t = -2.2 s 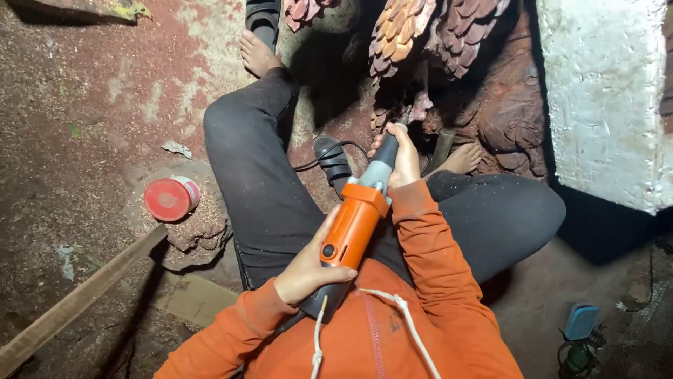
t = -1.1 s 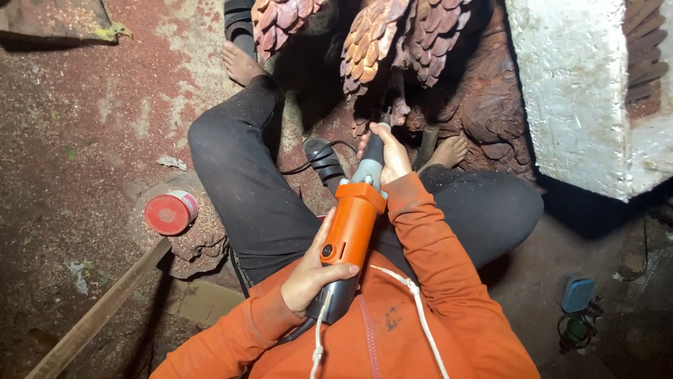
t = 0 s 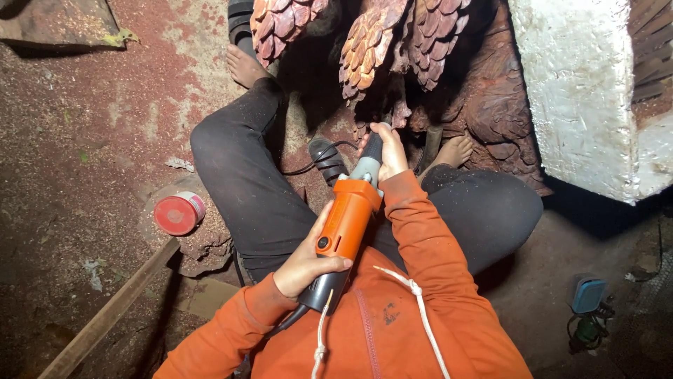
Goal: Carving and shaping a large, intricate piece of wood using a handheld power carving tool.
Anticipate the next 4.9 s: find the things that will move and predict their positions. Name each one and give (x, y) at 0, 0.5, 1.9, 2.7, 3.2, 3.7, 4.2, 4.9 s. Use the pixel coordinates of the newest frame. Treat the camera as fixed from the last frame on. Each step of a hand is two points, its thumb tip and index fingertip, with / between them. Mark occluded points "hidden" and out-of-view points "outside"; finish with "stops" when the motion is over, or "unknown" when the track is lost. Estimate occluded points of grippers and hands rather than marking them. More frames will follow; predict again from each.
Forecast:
orange power die grinder: (352, 207) (358, 205) (343, 198) (340, 191) (345, 203) (348, 200) (357, 193) (353, 191)
left hand: (356, 263)/(336, 197) (365, 257)/(342, 191) (357, 254)/(339, 181) (361, 247)/(342, 173) (353, 267)/(335, 197) (355, 265)/(335, 198) (364, 261)/(342, 194) (357, 257)/(335, 193)
right hand: (371, 123)/(381, 128) (373, 117)/(384, 122) (373, 119)/(381, 125) (376, 110)/(374, 120) (373, 120)/(375, 126) (370, 116)/(373, 121) (379, 101)/(379, 111) (373, 98)/(377, 109)

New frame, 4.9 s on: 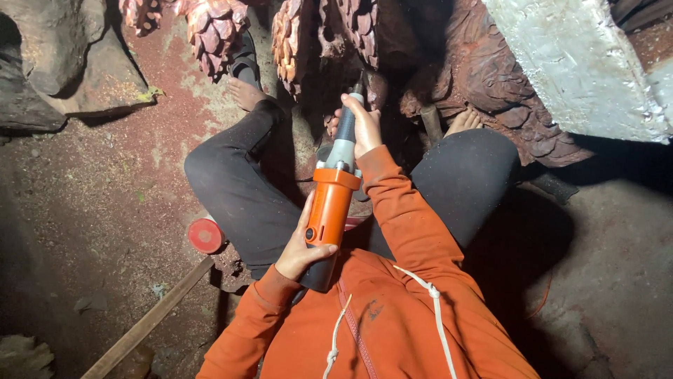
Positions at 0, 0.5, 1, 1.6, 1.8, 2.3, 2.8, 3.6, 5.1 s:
orange power die grinder: (335, 187) (325, 215) (351, 208) (335, 189) (336, 187) (337, 187) (336, 190) (337, 190) (341, 187)
left hand: (340, 250)/(315, 191) (326, 288)/(303, 220) (352, 284)/(325, 215) (349, 249)/(316, 194) (348, 246)/(317, 192) (348, 246)/(318, 193) (348, 245)/(318, 193) (351, 246)/(318, 193) (362, 251)/(321, 197)
right hand: (341, 96)/(355, 106) (337, 124)/(349, 122) (364, 106)/(362, 95) (334, 99)/(354, 77) (338, 97)/(356, 75) (337, 95)/(349, 84) (336, 97)/(349, 90) (334, 98)/(349, 87) (334, 88)/(349, 82)

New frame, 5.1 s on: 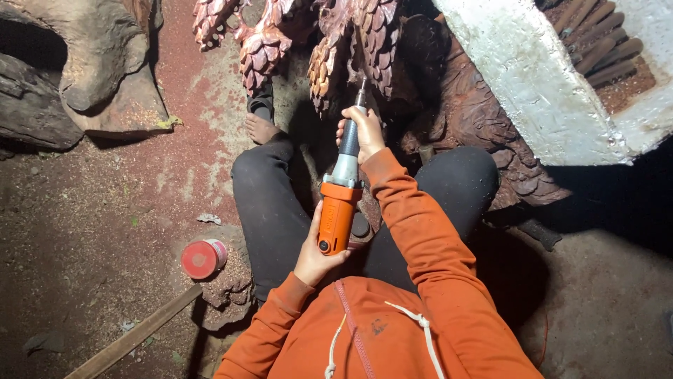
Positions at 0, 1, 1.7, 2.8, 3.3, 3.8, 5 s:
left hand: (354, 252)/(323, 199) (359, 256)/(319, 205) (354, 255)/(319, 207) (356, 257)/(327, 206) (351, 254)/(325, 203) (348, 253)/(322, 202) (342, 248)/(309, 195)
right hand: (343, 112)/(355, 111) (330, 114)/(341, 110) (330, 120)/(340, 115) (344, 122)/(354, 118) (348, 122)/(359, 119) (346, 118)/(356, 116) (340, 104)/(353, 97)

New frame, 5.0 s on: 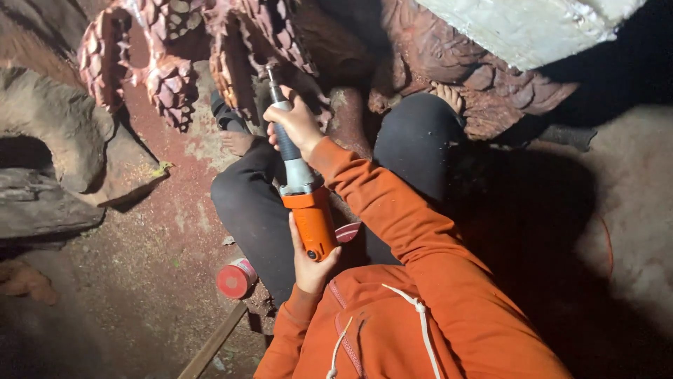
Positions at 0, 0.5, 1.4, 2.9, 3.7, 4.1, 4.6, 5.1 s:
orange power die grinder: (305, 197) (298, 193) (301, 200) (302, 198) (291, 202) (268, 202) (266, 195) (260, 191)
left hand: (341, 250)/(286, 215) (332, 251)/(282, 210) (337, 254)/(286, 215) (339, 252)/(289, 213) (323, 262)/(273, 212) (293, 277)/(245, 214) (293, 275)/(239, 212) (285, 277)/(229, 209)
right hand: (264, 116)/(281, 94) (271, 112)/(290, 100) (271, 120)/(295, 104) (272, 116)/(293, 101) (269, 112)/(283, 101) (262, 103)/(257, 107) (262, 99)/(257, 104) (262, 97)/(260, 104)

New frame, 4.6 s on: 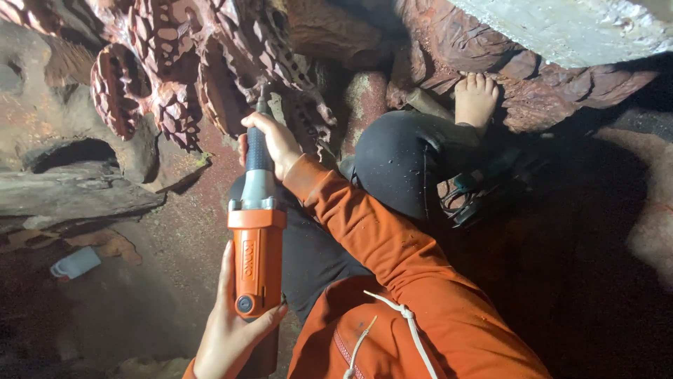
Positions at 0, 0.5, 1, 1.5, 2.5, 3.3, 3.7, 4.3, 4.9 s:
orange power die grinder: (257, 226) (249, 225) (244, 224) (250, 226) (276, 222) (283, 219) (284, 217) (289, 224) (302, 230)
left hand: (281, 314)/(231, 246) (272, 317)/(220, 244) (263, 324)/(212, 246) (273, 321)/(223, 246) (299, 294)/(257, 238) (308, 289)/(264, 236) (307, 287)/(266, 234) (317, 286)/(277, 238) (338, 281)/(290, 240)
right hand: (249, 120)/(246, 125) (248, 119)/(248, 126) (250, 118)/(246, 121) (250, 122)/(248, 124) (259, 126)/(258, 130) (264, 124)/(265, 128) (264, 123)/(264, 129) (260, 134)/(266, 122) (261, 144)/(278, 133)

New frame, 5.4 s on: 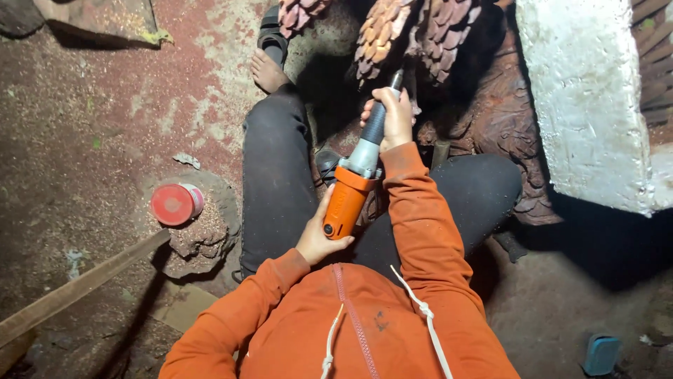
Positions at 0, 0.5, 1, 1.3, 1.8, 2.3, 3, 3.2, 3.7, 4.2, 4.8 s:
orange power die grinder: (354, 182) (359, 177) (363, 176) (365, 177) (363, 177) (360, 177) (342, 179) (341, 174) (344, 139) (342, 128) (346, 130)
left hand: (355, 238)/(333, 181) (357, 235)/(337, 178) (357, 234)/(339, 178) (359, 234)/(341, 178) (357, 234)/(339, 178) (355, 234)/(338, 179) (338, 237)/(320, 177) (336, 239)/(317, 174) (331, 222)/(315, 140) (336, 215)/(310, 128) (339, 221)/(308, 132)
right hand: (375, 91)/(388, 90) (377, 91)/(390, 86) (383, 90)/(395, 84) (387, 92)/(401, 82) (384, 95)/(399, 80) (380, 92)/(393, 83) (370, 91)/(384, 91) (373, 78)/(384, 77) (388, 43)/(379, 44) (383, 37)/(368, 46) (383, 33)/(370, 38)

